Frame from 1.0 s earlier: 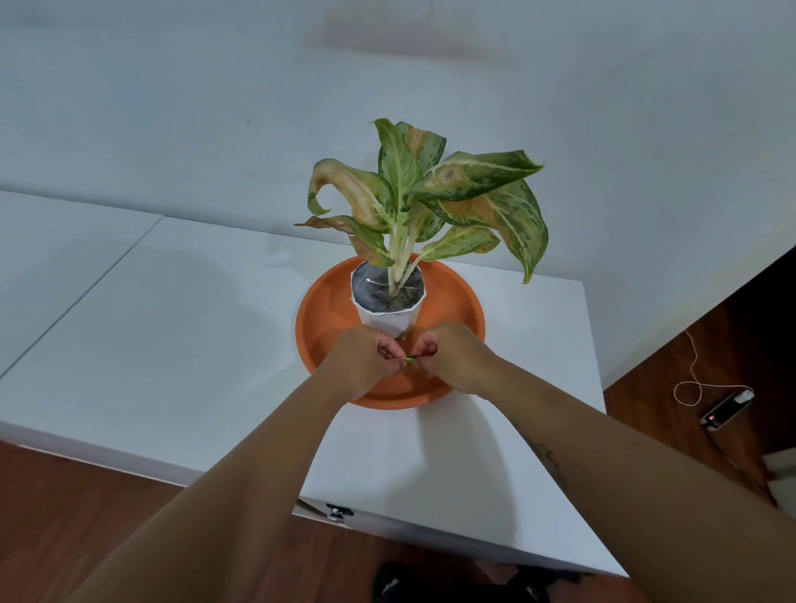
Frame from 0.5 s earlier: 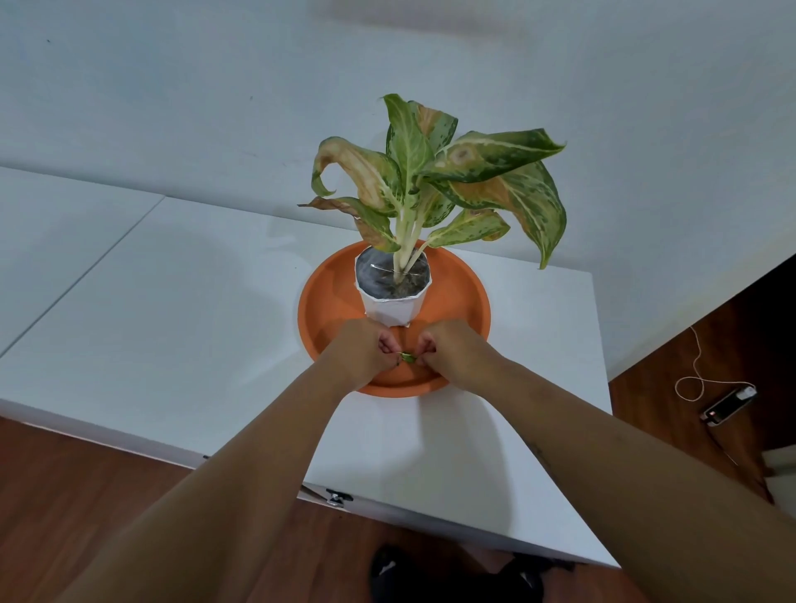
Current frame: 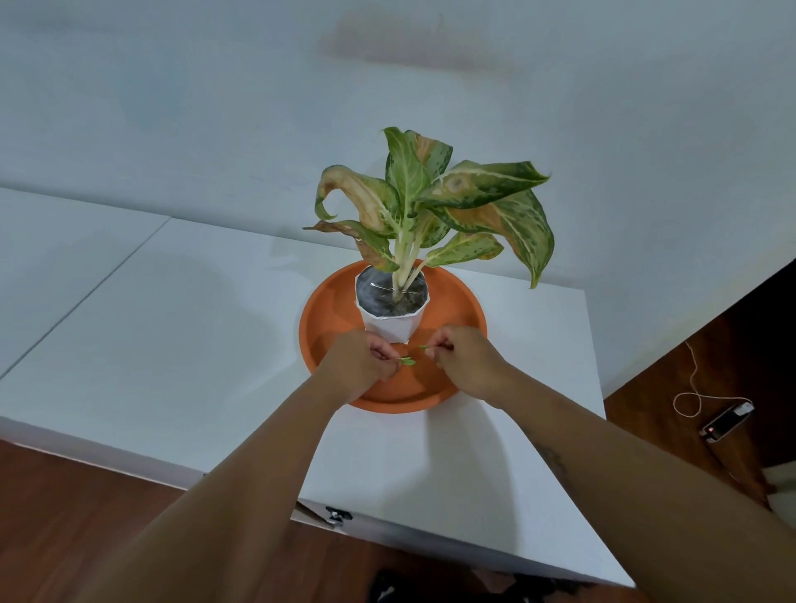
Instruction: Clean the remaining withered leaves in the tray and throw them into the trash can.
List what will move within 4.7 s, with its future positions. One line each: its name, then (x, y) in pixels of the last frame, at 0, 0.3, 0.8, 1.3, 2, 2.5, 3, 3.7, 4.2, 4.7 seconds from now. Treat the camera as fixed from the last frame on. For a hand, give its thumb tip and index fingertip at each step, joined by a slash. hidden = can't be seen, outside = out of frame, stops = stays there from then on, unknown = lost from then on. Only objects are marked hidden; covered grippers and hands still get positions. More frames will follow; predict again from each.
small green leaf scraps: (407, 361) (419, 357) (529, 357) (688, 393) (604, 490) (567, 509) hidden hidden hidden hidden
small green leaf scraps: (429, 349) (442, 339) (551, 347) (702, 396) (639, 491) (585, 514) hidden hidden hidden hidden
left hand: (397, 365)/(399, 362) (411, 362)/(412, 359) (522, 365)/(516, 363) (689, 402)/(683, 400) (607, 498)/(605, 497) (563, 511)/(562, 510) (565, 511)/(572, 510) (655, 396)/(668, 404) (617, 350)/(612, 357) (397, 365)/(384, 352)
right hand: (433, 347)/(426, 353) (441, 337)/(440, 343) (552, 345)/(548, 350) (699, 394)/(700, 396) (638, 491)/(638, 491) (592, 519)/(584, 514) (596, 514)/(588, 513) (689, 397)/(685, 399) (655, 339)/(645, 346) (455, 340)/(464, 310)

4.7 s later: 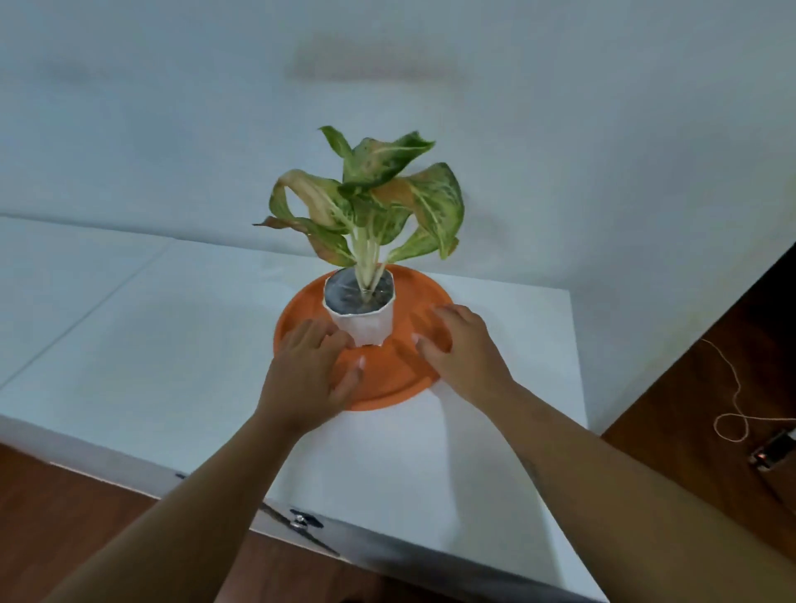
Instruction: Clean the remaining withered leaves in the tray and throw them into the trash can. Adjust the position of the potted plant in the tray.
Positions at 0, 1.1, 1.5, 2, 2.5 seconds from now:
leafy plant in white pot: (363, 279) (374, 269) (378, 277) (376, 270) (377, 269)
left hand: (355, 361)/(345, 349) (331, 354)/(320, 315) (328, 372)/(312, 338) (326, 359)/(311, 306) (323, 361)/(293, 306)
right hand: (416, 337)/(431, 309) (329, 308)/(394, 260) (332, 311)/(396, 267) (332, 304)/(397, 262) (371, 324)/(416, 298)

